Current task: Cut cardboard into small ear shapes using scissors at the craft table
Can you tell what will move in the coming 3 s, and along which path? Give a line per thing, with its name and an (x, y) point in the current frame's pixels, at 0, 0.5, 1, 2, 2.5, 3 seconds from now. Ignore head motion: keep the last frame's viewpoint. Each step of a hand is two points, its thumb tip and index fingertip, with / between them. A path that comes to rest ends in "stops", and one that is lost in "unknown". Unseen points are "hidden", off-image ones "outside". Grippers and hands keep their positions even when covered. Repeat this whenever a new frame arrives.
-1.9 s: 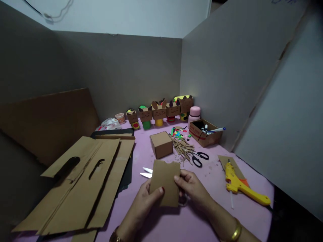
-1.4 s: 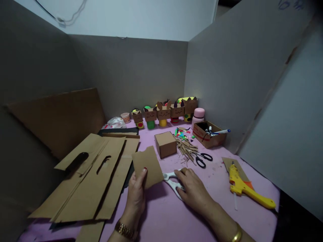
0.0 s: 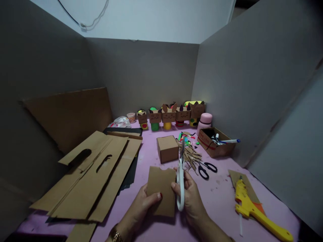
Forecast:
white-handled scissors: (181, 176) (188, 170) (187, 164) (188, 172) (186, 171) (188, 170)
small brown cardboard piece: (162, 190) (167, 184) (162, 175) (165, 189) (167, 188) (159, 175)
left hand: (163, 194)/(166, 181) (160, 194)/(166, 183) (161, 185)/(162, 186) (159, 192)/(168, 186) unknown
right hand: (171, 183)/(175, 169) (177, 177)/(183, 166) (177, 172)/(180, 162) (179, 180)/(180, 169) (180, 181)/(178, 170) (182, 175)/(180, 170)

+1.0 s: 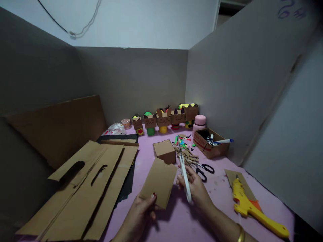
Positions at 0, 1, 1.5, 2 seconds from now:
white-handled scissors: (184, 169) (186, 177) (183, 176) (186, 175)
small brown cardboard piece: (159, 183) (163, 197) (166, 197) (157, 183)
left hand: (159, 194)/(160, 194) (157, 202)/(166, 194) unknown
right hand: (174, 178)/(177, 167) (177, 186)/(178, 174) (178, 188)/(176, 176) (180, 182)/(177, 176)

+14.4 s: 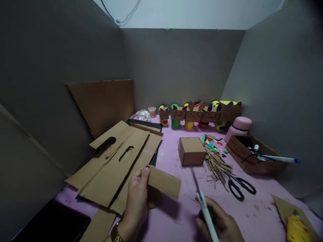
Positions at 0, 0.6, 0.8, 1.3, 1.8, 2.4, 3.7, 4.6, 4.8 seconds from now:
white-handled scissors: (203, 203) (211, 196) (206, 197) (207, 196) (199, 197) (201, 198) (202, 198) (193, 206) (193, 206)
small brown cardboard piece: (164, 182) (182, 194) (185, 191) (186, 189) (181, 198) (179, 196) (166, 183) (160, 181) (160, 181)
left hand: (151, 167)/(152, 173) (196, 213)/(195, 213) (192, 205)/(193, 203) (193, 209)/(191, 200) (183, 197)/(185, 197) (191, 207)/(190, 202) (182, 193)/(180, 193) (176, 187)/(175, 185) (176, 187)/(176, 185)
right hand: (193, 219)/(194, 201) (193, 205)/(198, 191) (190, 212)/(195, 192) (193, 207)/(196, 190) (191, 220)/(188, 200) (190, 216)/(190, 197) (196, 217)/(194, 192) (192, 232)/(185, 202) (194, 233)/(185, 202)

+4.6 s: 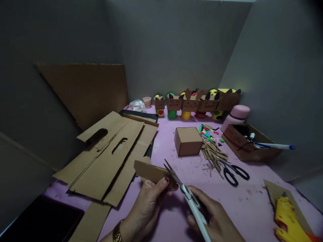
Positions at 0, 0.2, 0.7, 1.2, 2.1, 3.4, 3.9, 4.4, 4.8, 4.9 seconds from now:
small brown cardboard piece: (154, 173) (154, 174) (154, 174) (153, 172) (155, 165) (160, 165) (160, 165) (163, 169) stops
left hand: (171, 178)/(170, 176) (171, 178)/(171, 176) (171, 178)/(171, 176) (172, 177)/(172, 180) (169, 174)/(169, 179) (170, 176)/(167, 182) (171, 176)/(168, 182) (173, 179)/(171, 186) (171, 177)/(171, 179) (170, 177)/(171, 179)
right hand: (187, 220)/(180, 192) (189, 221)/(180, 192) (188, 219)/(182, 190) (190, 222)/(182, 193) (192, 218)/(181, 193) (194, 220)/(182, 194) (194, 221)/(183, 191) (195, 222)/(184, 195) (193, 219)/(183, 196) (194, 219)/(182, 197)

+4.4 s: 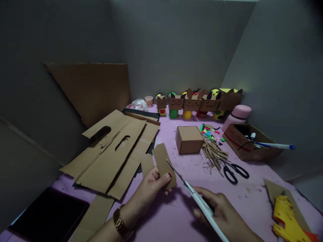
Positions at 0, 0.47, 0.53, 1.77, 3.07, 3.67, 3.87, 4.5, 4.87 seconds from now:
white-handled scissors: (192, 192) (192, 190) (192, 190) hidden (189, 187) (185, 188) (184, 188) (187, 189) (188, 189)
small brown cardboard piece: (165, 165) (164, 164) (164, 164) (156, 163) (150, 160) (153, 167) stops
left hand: (174, 174)/(172, 181) (172, 173)/(171, 174) (171, 172)/(172, 175) (167, 176)/(156, 155) (162, 164)/(156, 164) (166, 172)/(160, 171) (165, 173)/(161, 171) (167, 173)/(162, 171) (168, 172)/(163, 172)

